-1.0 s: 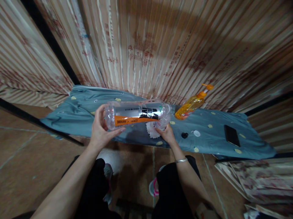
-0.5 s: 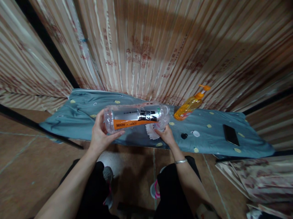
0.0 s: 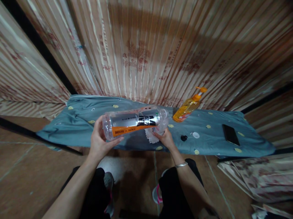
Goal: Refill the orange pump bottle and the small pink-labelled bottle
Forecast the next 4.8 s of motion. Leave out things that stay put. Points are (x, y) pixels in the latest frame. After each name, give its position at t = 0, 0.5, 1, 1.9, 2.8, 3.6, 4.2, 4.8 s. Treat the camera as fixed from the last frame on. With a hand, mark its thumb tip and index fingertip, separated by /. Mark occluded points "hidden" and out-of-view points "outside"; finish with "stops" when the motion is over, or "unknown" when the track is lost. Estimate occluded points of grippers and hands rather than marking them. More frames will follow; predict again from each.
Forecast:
left hand: (125, 135)/(108, 116) (125, 135)/(108, 117) (125, 136)/(108, 117) (125, 136)/(107, 116) (124, 137)/(108, 117) (123, 140)/(108, 115) (125, 140)/(111, 123) (124, 140)/(111, 127)

